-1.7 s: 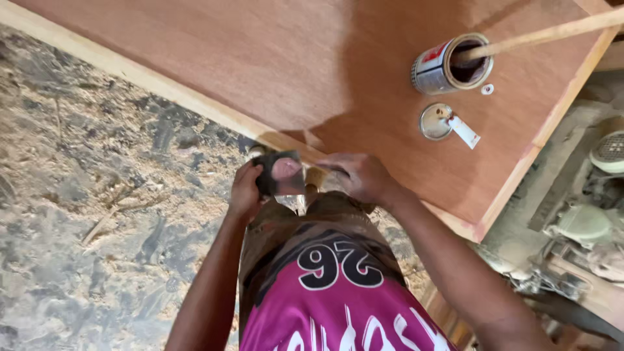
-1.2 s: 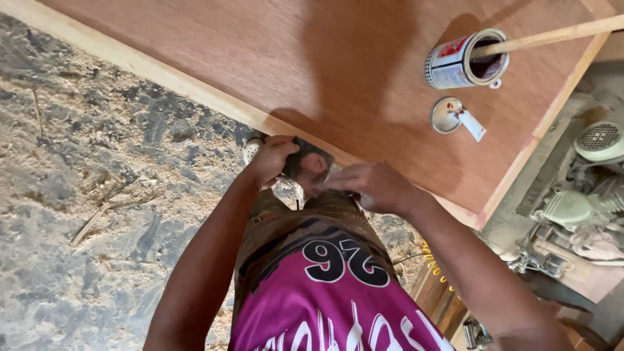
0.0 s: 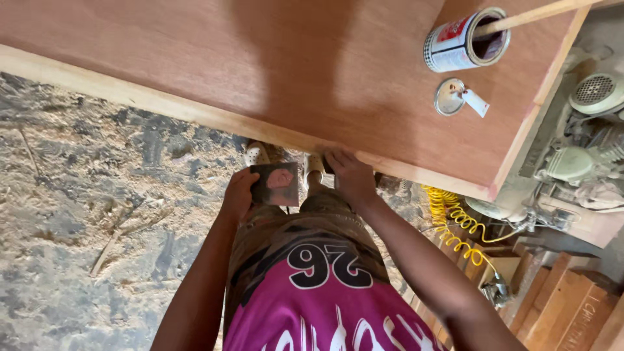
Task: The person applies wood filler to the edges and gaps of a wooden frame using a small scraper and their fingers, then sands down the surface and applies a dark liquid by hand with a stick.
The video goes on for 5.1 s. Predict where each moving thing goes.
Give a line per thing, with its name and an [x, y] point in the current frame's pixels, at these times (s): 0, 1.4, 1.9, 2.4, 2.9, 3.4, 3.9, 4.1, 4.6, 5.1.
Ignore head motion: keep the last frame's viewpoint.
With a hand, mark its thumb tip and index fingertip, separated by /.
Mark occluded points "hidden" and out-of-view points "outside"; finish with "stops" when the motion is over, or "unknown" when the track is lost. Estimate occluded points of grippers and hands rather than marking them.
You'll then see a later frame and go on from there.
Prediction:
wide metal scraper with a blob of pink filler: [274, 183] [265, 166] [275, 165] [229, 128] [200, 158] [193, 158] [205, 162] [208, 159] [217, 167] [198, 160]
small black-handled putty scraper: [327, 159] [315, 151] [270, 187] [304, 141] [280, 144] [258, 144] [276, 131] [260, 146] [318, 150] [280, 129]
left hand: [256, 174]/[262, 175] [245, 157]/[252, 147] [263, 151]/[269, 154] [210, 120]/[220, 120] [180, 152]/[189, 152] [173, 150]/[180, 152] [185, 156]/[193, 154] [189, 154]/[198, 151] [193, 163]/[200, 160] [173, 157]/[185, 157]
right hand: [338, 165]/[326, 150] [323, 156]/[311, 146] [299, 188]/[272, 179] [313, 141]/[299, 132] [291, 148]/[279, 136] [271, 142]/[254, 135] [284, 129]/[270, 121] [269, 149]/[257, 140] [330, 147]/[316, 142] [286, 138]/[276, 131]

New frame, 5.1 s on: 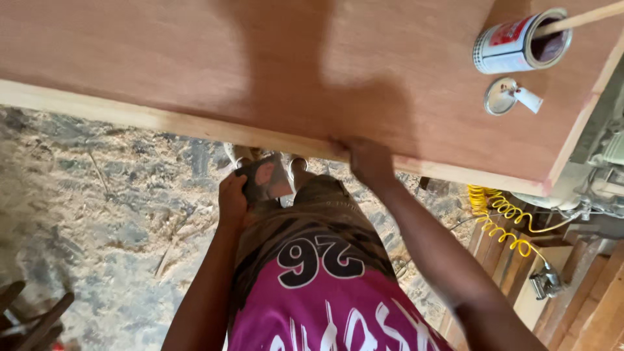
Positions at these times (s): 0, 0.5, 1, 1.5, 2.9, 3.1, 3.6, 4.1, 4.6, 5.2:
wide metal scraper with a blob of pink filler: [263, 177] [228, 168] [218, 167] [200, 167] [243, 160] [250, 160] [233, 155] [187, 154] [158, 140] [158, 127]
small black-handled putty scraper: [339, 145] [297, 153] [297, 162] [278, 137] [362, 160] [391, 162] [339, 160] [226, 127] [174, 128] [115, 145]
left hand: [243, 177]/[252, 176] [208, 164]/[218, 160] [196, 161]/[205, 160] [178, 162]/[189, 161] [226, 148]/[230, 153] [231, 151]/[242, 148] [209, 149]/[216, 145] [163, 147]/[175, 145] [139, 131]/[151, 132] [137, 115]/[155, 118]
right hand: [346, 154]/[335, 147] [306, 162]/[293, 147] [308, 158]/[296, 150] [279, 147]/[271, 127] [370, 164]/[354, 148] [394, 161]/[383, 151] [348, 166]/[333, 151] [238, 145]/[223, 122] [182, 142]/[176, 124] [131, 164]/[109, 144]

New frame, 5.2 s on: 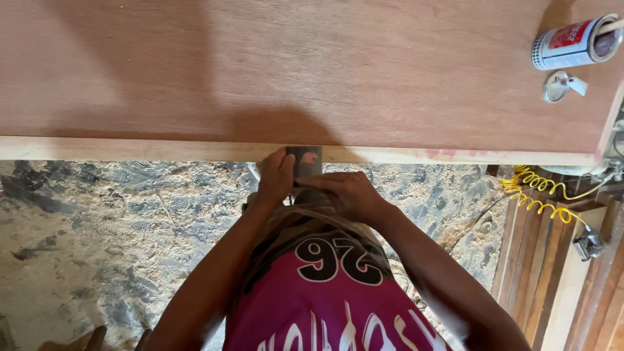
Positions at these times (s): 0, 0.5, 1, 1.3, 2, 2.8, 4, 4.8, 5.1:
wide metal scraper with a blob of pink filler: [304, 164] [273, 160] [274, 179] [270, 185] [234, 180] [226, 174] [199, 172] [172, 180] [126, 181]
small black-handled putty scraper: [304, 184] [344, 152] [333, 156] [320, 156] [277, 173] [290, 167] [323, 159] [250, 140] [180, 157]
left hand: [289, 157]/[298, 157] [254, 157]/[265, 154] [257, 174]/[265, 175] [252, 186]/[260, 189] [211, 183]/[220, 179] [203, 175]/[213, 174] [175, 168]/[185, 165] [144, 182]/[152, 182] [97, 187]/[104, 184]
right hand: [317, 198]/[302, 184] [357, 155]/[338, 145] [346, 157]/[324, 150] [326, 184]/[317, 147] [289, 179]/[272, 161] [303, 167]/[284, 163] [336, 168]/[314, 149] [257, 142]/[242, 137] [194, 167]/[172, 145]

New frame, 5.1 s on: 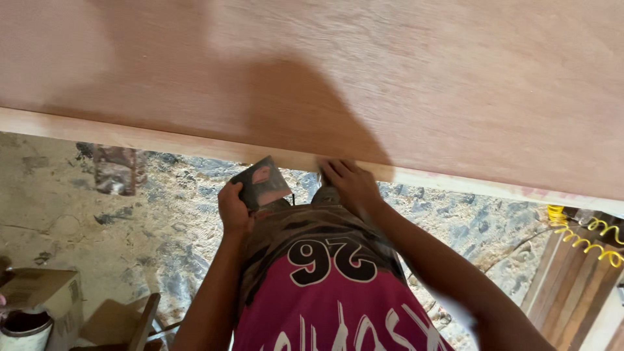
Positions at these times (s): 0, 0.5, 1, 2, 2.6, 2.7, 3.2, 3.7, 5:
wide metal scraper with a blob of pink filler: [260, 183] [242, 168] [260, 170] [191, 166] [188, 158] [190, 157] [163, 120] [178, 157] [148, 161]
small black-handled putty scraper: [325, 173] [309, 169] [348, 173] [251, 152] [160, 151] [158, 152] [264, 158] [283, 164] [209, 159]
left hand: [237, 185]/[244, 183] [220, 170]/[221, 163] [240, 163]/[244, 160] [166, 166]/[176, 163] [171, 143]/[181, 147] [176, 138]/[178, 146] [139, 111]/[155, 115] [157, 147]/[173, 147] [123, 156]/[137, 158]
right hand: [336, 184]/[320, 162] [318, 174]/[308, 159] [357, 180]/[347, 164] [257, 175]/[245, 146] [185, 160]/[157, 144] [183, 167]/[159, 148] [274, 154]/[254, 145] [296, 161]/[279, 150] [216, 167]/[206, 146]

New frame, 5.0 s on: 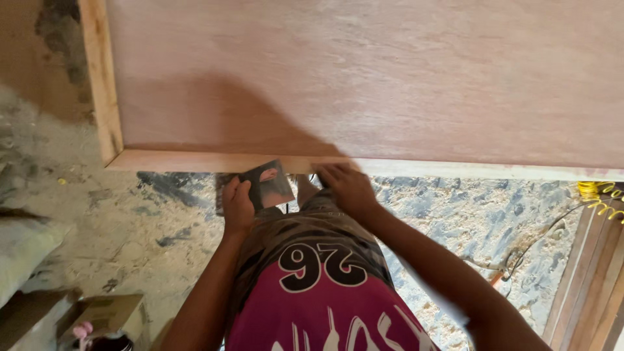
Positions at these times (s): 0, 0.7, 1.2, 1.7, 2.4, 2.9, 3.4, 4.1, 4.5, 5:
wide metal scraper with a blob of pink filler: [266, 185] [235, 187] [215, 188] [226, 185] [247, 183] [194, 169] [176, 183] [173, 188] [196, 187] [210, 187]
small black-handled putty scraper: [321, 176] [286, 165] [288, 167] [272, 175] [255, 202] [267, 170] [252, 173] [248, 175] [275, 175] [289, 175]
left hand: [246, 183]/[255, 184] [216, 183]/[228, 182] [194, 183]/[205, 183] [204, 182]/[214, 181] [227, 176]/[235, 179] [171, 170]/[182, 164] [155, 181]/[165, 176] [151, 184]/[162, 181] [174, 181]/[187, 177] [190, 179]/[201, 176]
right hand: [327, 183]/[318, 165] [297, 179]/[287, 156] [303, 165]/[289, 155] [275, 181]/[266, 158] [271, 198]/[255, 198] [277, 167]/[265, 162] [262, 166]/[246, 162] [259, 174]/[247, 166] [280, 165]/[272, 158] [299, 170]/[284, 164]

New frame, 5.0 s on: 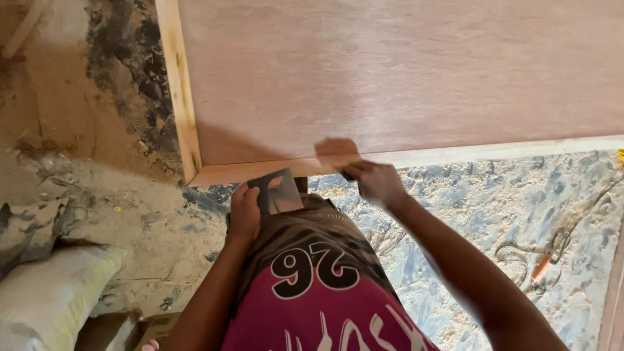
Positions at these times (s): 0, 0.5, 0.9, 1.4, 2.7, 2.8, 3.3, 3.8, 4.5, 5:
wide metal scraper with a blob of pink filler: [274, 193] [278, 194] [274, 190] [257, 193] [196, 166] [197, 179] [200, 199] [193, 203] [186, 202] [180, 204]
small black-handled putty scraper: [347, 173] [363, 167] [345, 154] [308, 172] [280, 159] [280, 162] [307, 157] [268, 163] [216, 180] [204, 189]
left hand: [256, 188]/[265, 184] [260, 189]/[269, 184] [253, 187]/[259, 189] [237, 189]/[245, 182] [173, 159]/[183, 171] [171, 175]/[183, 178] [178, 194]/[186, 202] [171, 198]/[185, 196] [163, 200]/[176, 199] [158, 198]/[166, 209]
right hand: [357, 167]/[341, 164] [377, 168]/[360, 161] [354, 152]/[337, 150] [325, 165]/[308, 162] [292, 158]/[271, 157] [287, 158]/[267, 156] [323, 163]/[299, 154] [278, 162]/[262, 163] [222, 182]/[208, 168] [212, 202]/[198, 177]

